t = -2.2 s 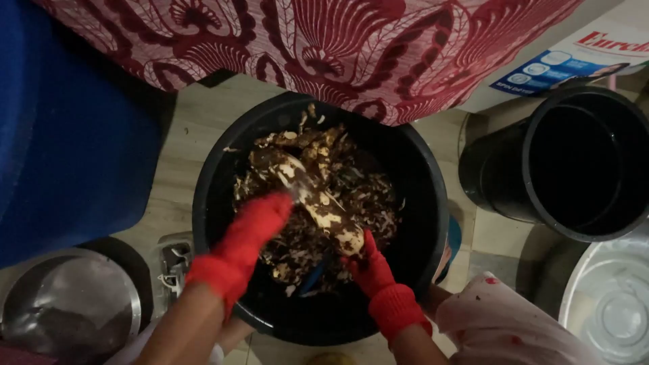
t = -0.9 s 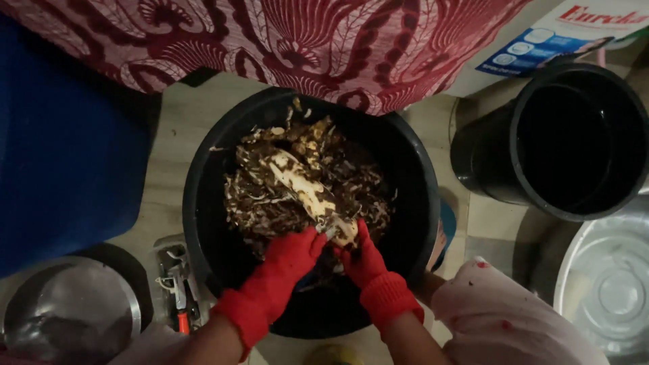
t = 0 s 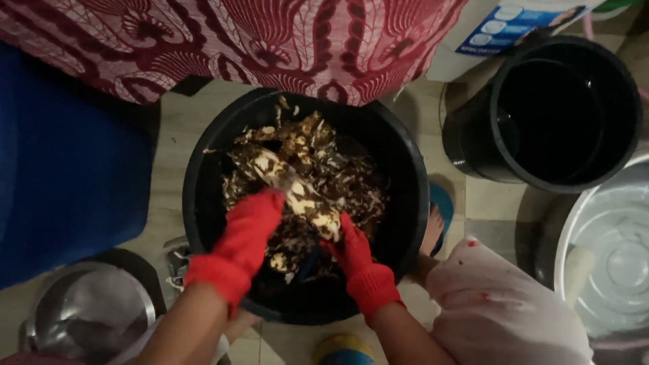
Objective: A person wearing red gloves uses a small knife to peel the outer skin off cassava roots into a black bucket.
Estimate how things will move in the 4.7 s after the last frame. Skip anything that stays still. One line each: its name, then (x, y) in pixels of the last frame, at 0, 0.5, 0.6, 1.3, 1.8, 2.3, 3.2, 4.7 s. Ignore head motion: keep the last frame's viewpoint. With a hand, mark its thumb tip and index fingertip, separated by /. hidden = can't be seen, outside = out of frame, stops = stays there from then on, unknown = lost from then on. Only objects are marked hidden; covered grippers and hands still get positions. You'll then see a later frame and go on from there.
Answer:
long cassava root: (292, 193) (289, 195) (289, 200) (281, 207) (276, 207) (267, 216) (268, 225) (277, 216)
yellow-handled peeling knife: (281, 186) (319, 230) (287, 201) (257, 199) (263, 208) (268, 223) (284, 243) (326, 254)
left hand: (286, 196)/(276, 198) (320, 233)/(306, 241) (288, 209)/(265, 219) (260, 205)/(250, 211) (268, 251)/(258, 252) (269, 234)/(257, 242) (305, 256)/(293, 271) (324, 260)/(317, 270)
right hand: (338, 213)/(333, 224) (336, 223)/(338, 222) (333, 223)/(336, 220) (328, 228)/(331, 222) (322, 232)/(330, 222) (313, 247)/(327, 230) (315, 240)/(333, 229) (321, 242)/(343, 224)

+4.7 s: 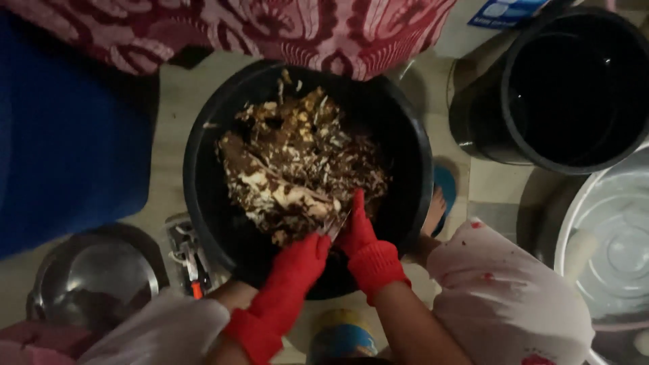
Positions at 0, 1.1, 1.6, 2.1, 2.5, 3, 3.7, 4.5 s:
long cassava root: (281, 191) (286, 193) (284, 191) (282, 192) (268, 199) (269, 214) (301, 203) (284, 199)
yellow-handled peeling knife: (329, 230) (317, 213) (311, 209) (325, 230) (268, 236) (265, 242) (281, 173) (303, 210)
left hand: (327, 236)/(319, 246) (325, 218)/(317, 260) (313, 213)/(296, 203) (327, 232)/(319, 258) (269, 202)/(269, 208) (273, 223)/(282, 214) (283, 186)/(272, 173) (301, 226)/(298, 232)
right hand: (324, 217)/(346, 202) (370, 191)/(337, 197) (381, 192)/(348, 199) (357, 205)/(336, 199) (297, 239)/(304, 221) (284, 252)/(282, 234) (340, 211)/(344, 208) (356, 195)/(337, 194)

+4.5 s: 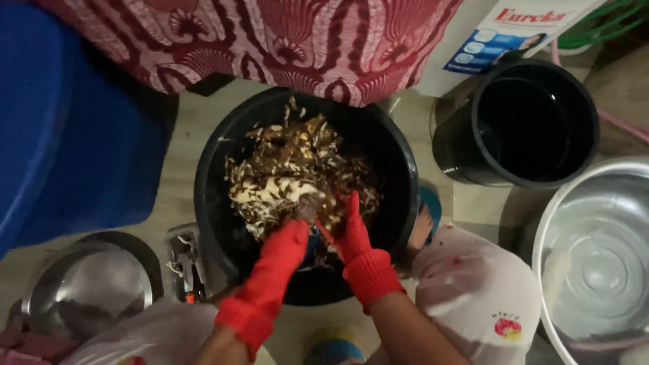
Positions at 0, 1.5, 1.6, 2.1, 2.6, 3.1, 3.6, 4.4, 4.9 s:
long cassava root: (292, 193) (294, 179) (292, 181) (292, 179) (293, 178) (292, 179) (290, 182) (283, 204) (282, 205)
yellow-handled peeling knife: (306, 210) (323, 207) (326, 219) (299, 193) (330, 206) (321, 218) (313, 245) (317, 238) (305, 242)
left hand: (304, 223)/(300, 232) (324, 219)/(328, 234) (321, 223)/(329, 237) (299, 208)/(301, 222) (335, 224)/(339, 244) (290, 235)/(287, 239) (308, 228)/(326, 236) (308, 254)/(304, 248) (300, 245)/(310, 264)
right hand: (357, 189)/(338, 192) (358, 177)/(346, 179) (357, 175)/(353, 181) (338, 200)/(360, 188) (332, 222)/(361, 184) (351, 183)/(364, 189) (324, 205)/(341, 187) (331, 220)/(336, 216) (313, 248)/(328, 217)

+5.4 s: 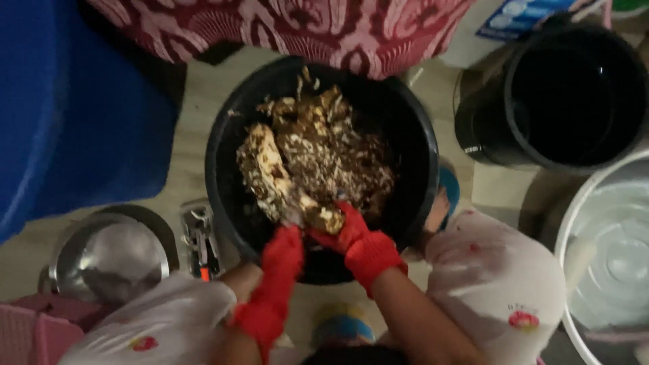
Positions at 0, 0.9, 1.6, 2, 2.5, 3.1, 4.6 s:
long cassava root: (284, 186) (292, 172) (310, 152) (310, 150) (319, 148) (319, 154) (324, 151)
yellow-handled peeling knife: (291, 216) (283, 190) (298, 158) (322, 177) (334, 198) (337, 205) (272, 247)
left hand: (300, 241)/(297, 227) (284, 205)/(289, 226) (297, 165)/(297, 180) (315, 190)/(305, 200) (327, 209)/(313, 216) (328, 222)/(313, 231) (288, 223)/(288, 233)
right hand: (318, 222)/(322, 203) (331, 176)/(319, 186) (348, 163)/(326, 175) (358, 159)/(332, 165) (374, 150)/(339, 153) (368, 168)/(345, 157) (350, 157)/(345, 156)

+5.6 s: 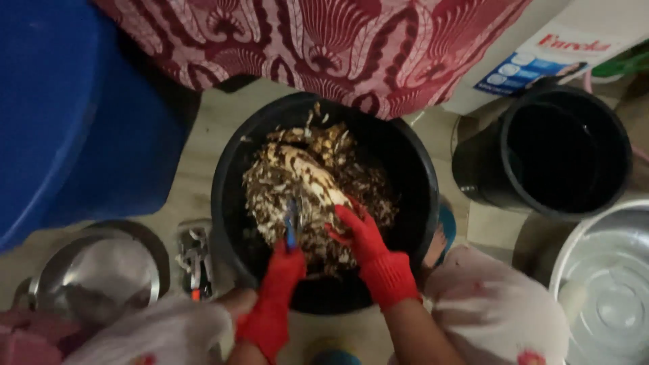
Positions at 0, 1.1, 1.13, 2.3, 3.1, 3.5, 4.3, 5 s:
long cassava root: (314, 179) (351, 248) (352, 246) (341, 252) (332, 252) (330, 254) (340, 245) (344, 235)
blue peeler: (291, 225) (355, 256) (361, 258) (332, 241) (332, 275) (322, 270) (299, 236) (305, 227)
left hand: (306, 249)/(300, 247) (348, 266)/(338, 251) (351, 270)/(340, 252) (318, 238)/(307, 226) (311, 261)/(305, 257) (306, 265)/(303, 260) (297, 246)/(301, 248) (303, 237)/(309, 245)
right hand: (338, 206)/(345, 198) (382, 248)/(382, 232) (381, 244)/(381, 229) (366, 258)/(363, 240) (341, 287)/(360, 223) (344, 287)/(363, 221) (362, 274)/(378, 212) (374, 254)/(389, 204)

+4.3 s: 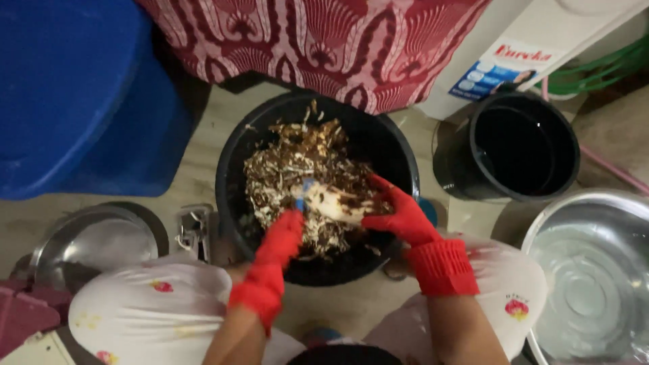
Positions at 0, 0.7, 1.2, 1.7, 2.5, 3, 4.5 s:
long cassava root: (338, 203) (342, 197) (346, 187) (351, 184) (345, 175) (343, 173) (325, 168)
blue peeler: (303, 195) (309, 193) (304, 185) (314, 179) (295, 179) (311, 174) (328, 180)
left hand: (299, 217)/(301, 222) (304, 212)/(308, 223) (307, 203)/(313, 211) (314, 196)/(325, 209) (309, 189)/(314, 201) (319, 195)/(313, 198) (325, 198)/(328, 205)
right hand: (356, 225)/(371, 178) (367, 211)/(380, 173) (370, 196)/(372, 181) (375, 189)/(380, 181) (373, 180)/(377, 174) (359, 171)/(364, 170) (356, 171)/(366, 177)

